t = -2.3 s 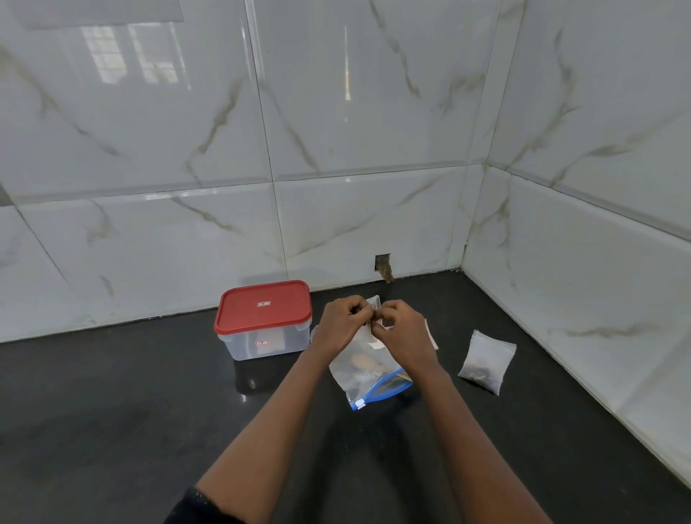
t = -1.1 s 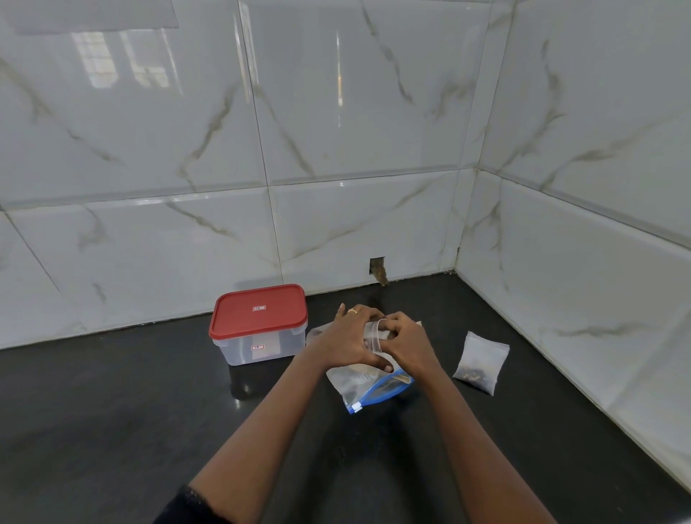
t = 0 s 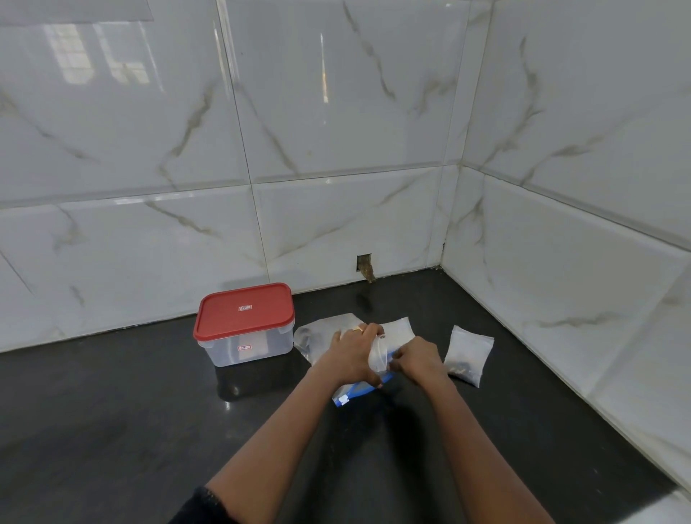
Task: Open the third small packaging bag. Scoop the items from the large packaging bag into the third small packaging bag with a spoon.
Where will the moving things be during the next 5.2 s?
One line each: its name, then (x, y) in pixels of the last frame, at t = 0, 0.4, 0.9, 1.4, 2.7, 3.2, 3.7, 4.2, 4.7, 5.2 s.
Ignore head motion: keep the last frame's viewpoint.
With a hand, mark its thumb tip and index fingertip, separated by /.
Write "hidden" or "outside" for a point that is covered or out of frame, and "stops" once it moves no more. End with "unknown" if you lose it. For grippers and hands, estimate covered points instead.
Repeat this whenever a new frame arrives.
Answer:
large clear bag with blue zipper: (343, 354) (355, 340) (357, 289) (357, 304) (375, 306) (372, 313) (369, 314) (367, 313) (367, 316) (366, 322)
small clear zip bag: (378, 352) (355, 311) (337, 290) (332, 297) (353, 295) (347, 296) (343, 298) (342, 302) (343, 304) (341, 310)
left hand: (384, 381)/(382, 332) (363, 328)/(354, 294) (345, 297)/(341, 270) (342, 304)/(331, 276) (363, 303)/(352, 279) (355, 305)/(349, 284) (351, 308)/(345, 285) (350, 310)/(343, 290) (353, 313)/(342, 290) (351, 317)/(340, 295)
right hand: (391, 364)/(398, 355) (358, 357)/(348, 338) (375, 288)/(366, 286) (365, 336)/(362, 325) (363, 325)/(368, 319) (361, 333)/(368, 336) (344, 330)/(355, 321) (348, 334)/(357, 329) stops

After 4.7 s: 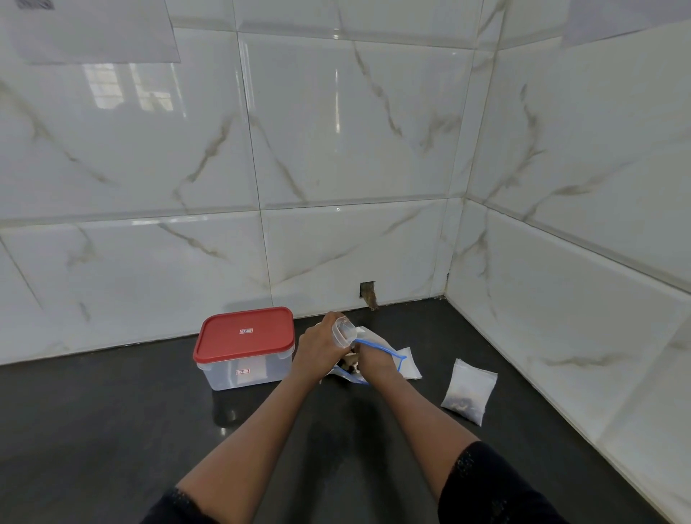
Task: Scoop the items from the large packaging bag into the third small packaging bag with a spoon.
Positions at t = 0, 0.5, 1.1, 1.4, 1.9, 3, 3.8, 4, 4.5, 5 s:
large clear bag with blue zipper: (367, 346) (366, 351) (363, 353) (363, 354) (367, 352) (373, 360) (374, 363) (371, 359) (370, 352) (363, 348)
small clear zip bag: (343, 332) (341, 338) (340, 340) (339, 342) (343, 336) (338, 340) stops
small wooden spoon: hidden hidden (348, 372) (348, 371) (349, 369) (379, 324) (376, 325) (396, 357) (366, 374) (356, 369)
left hand: (354, 342)/(343, 318) (351, 346)/(341, 322) (349, 350)/(340, 324) (349, 354)/(340, 327) (346, 343)/(341, 323) (360, 348)/(337, 325) (360, 354)/(334, 331) (357, 353)/(335, 331) (357, 351)/(343, 334) (356, 350)/(345, 331)

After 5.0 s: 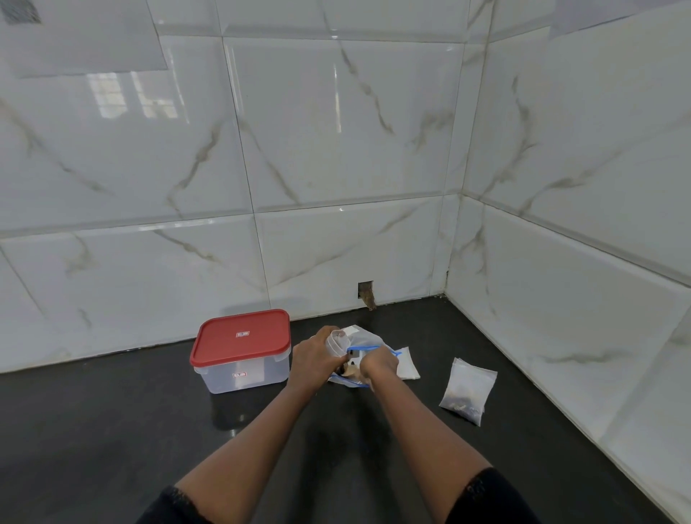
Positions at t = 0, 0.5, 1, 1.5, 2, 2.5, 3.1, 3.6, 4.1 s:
small clear zip bag: (337, 344) (332, 339) (333, 335) (324, 333) (324, 342) (326, 343) (328, 337) (324, 332) (317, 340)
small wooden spoon: (352, 370) (340, 367) (349, 363) (365, 356) (381, 344) (352, 331) (350, 323) (364, 354) hidden
left hand: (350, 351)/(340, 332) (345, 346)/(333, 327) (345, 341)/(334, 323) (338, 342)/(319, 319) (342, 350)/(319, 329) (342, 349)/(321, 328) (344, 346)/(321, 324) (335, 336)/(318, 323) (331, 343)/(320, 328)
right hand: (369, 357)/(371, 356) (350, 355)/(354, 356) (361, 357)/(367, 351) (376, 350)/(377, 350) (412, 335)/(396, 340) (371, 327)/(360, 324) (373, 318)/(360, 312) (378, 336)/(380, 336) (355, 360)/(358, 352)

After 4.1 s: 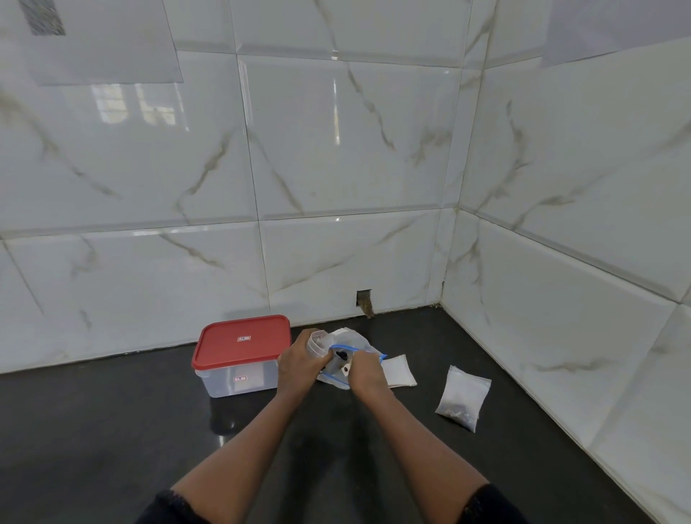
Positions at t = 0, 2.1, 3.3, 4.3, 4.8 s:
large clear bag with blue zipper: (348, 352) (336, 350) (326, 354) (347, 351) (349, 357)
small clear zip bag: (318, 345) (307, 341) (294, 345) (322, 339) (329, 346)
small wooden spoon: hidden (324, 369) (311, 371) (364, 360) (381, 338)
left hand: (333, 348)/(322, 333) (322, 346)/(312, 331) (311, 352)/(301, 337) (338, 346)/(318, 329) (345, 355)/(321, 337)
right hand: (355, 365)/(358, 358) (342, 360)/(340, 355) (329, 359)/(320, 357) (381, 357)/(376, 356) (410, 332)/(400, 336)

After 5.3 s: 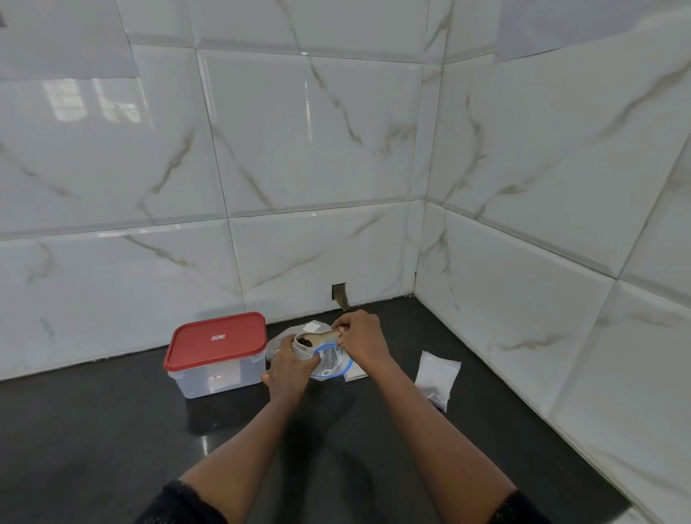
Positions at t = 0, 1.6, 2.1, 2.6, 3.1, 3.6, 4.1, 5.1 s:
large clear bag with blue zipper: (322, 354) (309, 345) (309, 339) (310, 339) (315, 339) (313, 338) (318, 341) (320, 349)
small clear zip bag: (304, 347) (276, 335) (277, 329) (282, 330) (287, 329) (286, 327) (290, 331) (292, 340)
small wooden spoon: (326, 336) hidden (294, 355) (297, 354) (301, 354) (314, 348) (335, 345) hidden
left hand: (319, 352)/(294, 336) (291, 341)/(283, 327) (291, 336)/(286, 322) (296, 338)/(288, 323) (301, 336)/(292, 320) (299, 332)/(290, 319) (304, 336)/(290, 321) (308, 347)/(300, 332)
right hand: (345, 326)/(334, 325) (311, 347)/(307, 347) (303, 341)/(305, 342) (295, 342)/(301, 344) (304, 341)/(306, 344) (329, 344)/(334, 338) (350, 343)/(347, 340) (329, 354)/(322, 352)

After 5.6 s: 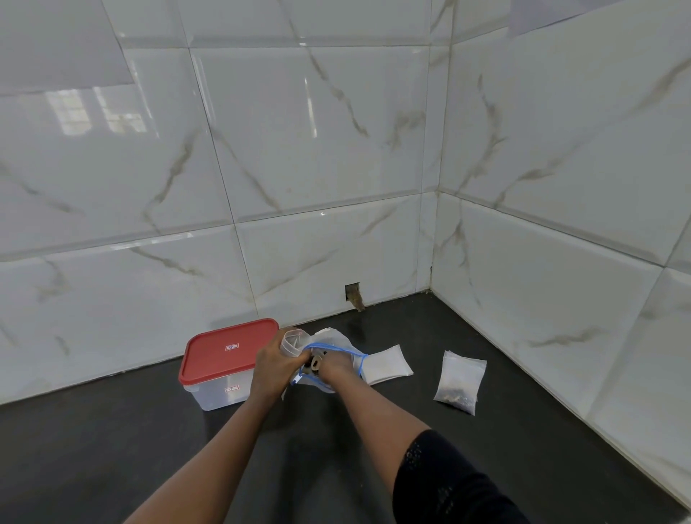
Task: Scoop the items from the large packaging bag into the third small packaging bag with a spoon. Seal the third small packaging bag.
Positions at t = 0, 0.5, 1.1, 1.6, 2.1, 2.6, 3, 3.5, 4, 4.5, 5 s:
large clear bag with blue zipper: (329, 352) (319, 350) (326, 352) (337, 349) (348, 351) (347, 360) (344, 359) (347, 358) (344, 354) (335, 369) (328, 377)
small clear zip bag: (294, 342) (285, 342) (292, 342) (311, 338) (320, 343) (328, 349) (329, 350) (332, 349) (329, 351) (320, 368) (317, 332)
small wooden spoon: hidden hidden (313, 371) (341, 366) (378, 352) (364, 336) (358, 338) (360, 336) (381, 359) (345, 391) (348, 394)
left hand: (313, 350)/(303, 333) (302, 347)/(291, 332) (309, 348)/(298, 333) (326, 343)/(313, 327) (337, 348)/(316, 331) (344, 354)/(321, 337) (345, 356)/(321, 336) (346, 354)/(323, 336) (343, 358)/(322, 340) (339, 379)/(315, 354) (321, 319)/(315, 307)

